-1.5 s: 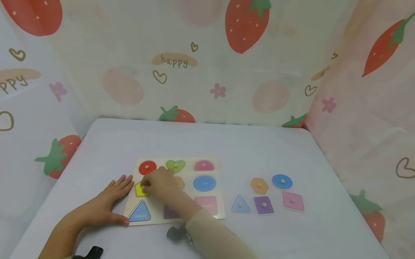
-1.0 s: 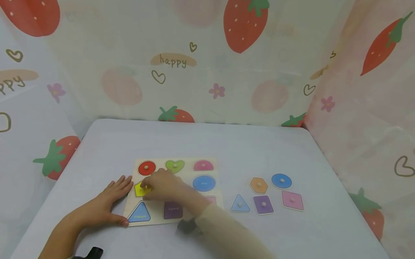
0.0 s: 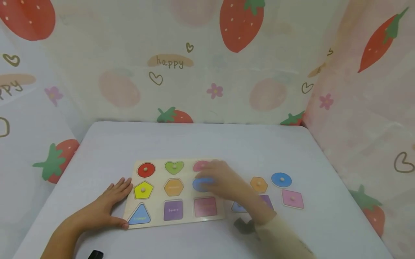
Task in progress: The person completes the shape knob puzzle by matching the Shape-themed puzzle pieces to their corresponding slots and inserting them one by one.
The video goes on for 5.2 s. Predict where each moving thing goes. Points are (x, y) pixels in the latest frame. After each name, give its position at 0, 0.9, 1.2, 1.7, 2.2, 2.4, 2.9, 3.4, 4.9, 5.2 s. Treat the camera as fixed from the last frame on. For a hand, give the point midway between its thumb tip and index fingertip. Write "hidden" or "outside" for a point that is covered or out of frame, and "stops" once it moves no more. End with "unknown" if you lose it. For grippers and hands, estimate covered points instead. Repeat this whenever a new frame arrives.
orange hexagon puzzle piece: (259, 185) (259, 185) (259, 185) (259, 184) (259, 184) (259, 185) (258, 181) (253, 177) (194, 167) (185, 172)
right hand: (197, 178) (240, 171) (247, 174) (251, 179) (251, 179) (251, 180) (251, 177) (246, 175) (190, 166) (182, 169)

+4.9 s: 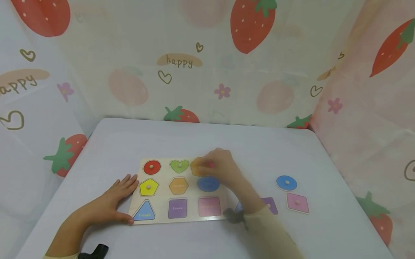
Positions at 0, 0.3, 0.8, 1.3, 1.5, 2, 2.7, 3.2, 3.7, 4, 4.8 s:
orange hexagon puzzle piece: (200, 167) (191, 171) (180, 181) (178, 183) stops
right hand: (196, 165) (187, 168) (179, 177) (179, 181) (179, 182) (177, 182) (176, 182) (181, 181) (204, 177) (221, 177) (250, 173)

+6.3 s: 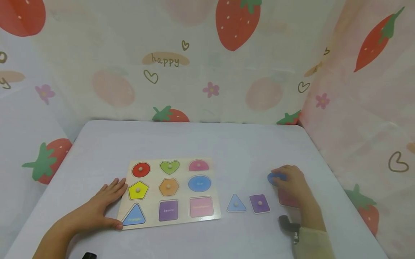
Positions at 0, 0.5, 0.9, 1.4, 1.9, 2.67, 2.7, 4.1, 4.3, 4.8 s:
blue oval puzzle piece: (278, 178) (277, 179) (276, 177) (261, 166) (234, 157) (208, 167) (207, 167) (199, 182) stops
right hand: (266, 173) (269, 174) (269, 173) (254, 164) (230, 156) (206, 165) (205, 165) (197, 179) stops

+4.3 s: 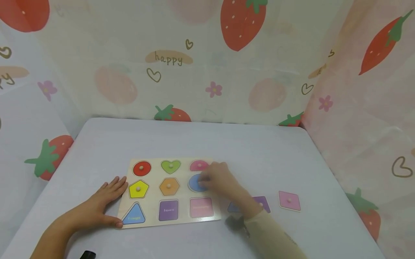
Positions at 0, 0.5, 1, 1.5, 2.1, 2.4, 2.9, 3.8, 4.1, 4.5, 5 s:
blue triangle puzzle piece: (233, 207) (233, 207) (233, 207) (233, 207) (233, 207) (233, 207) (236, 206) (236, 206) (234, 205) (225, 194) (191, 189)
right hand: (198, 179) (197, 179) (197, 180) (203, 175) (225, 185) (229, 188) (234, 196) (231, 200) (230, 197) (223, 190) (193, 185)

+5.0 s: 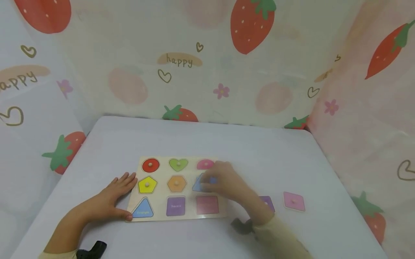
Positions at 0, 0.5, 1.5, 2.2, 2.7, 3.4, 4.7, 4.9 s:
blue triangle puzzle piece: (202, 184) (174, 186) (144, 200) (141, 208) stops
right hand: (200, 182) (176, 183) (147, 195) (142, 204) (142, 204) (144, 203) (204, 177) (219, 176)

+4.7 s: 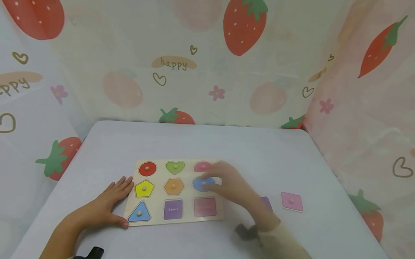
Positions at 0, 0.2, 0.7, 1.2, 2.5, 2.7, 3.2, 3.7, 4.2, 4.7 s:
purple square puzzle piece: (267, 203) (267, 203) (267, 203) (263, 205) (262, 198) (258, 190) (247, 179) (223, 174) (197, 178) (179, 188)
right hand: (201, 179) (216, 178) (246, 183) (254, 192) (255, 193) (251, 187) (241, 176) (220, 171) (196, 176) (179, 184)

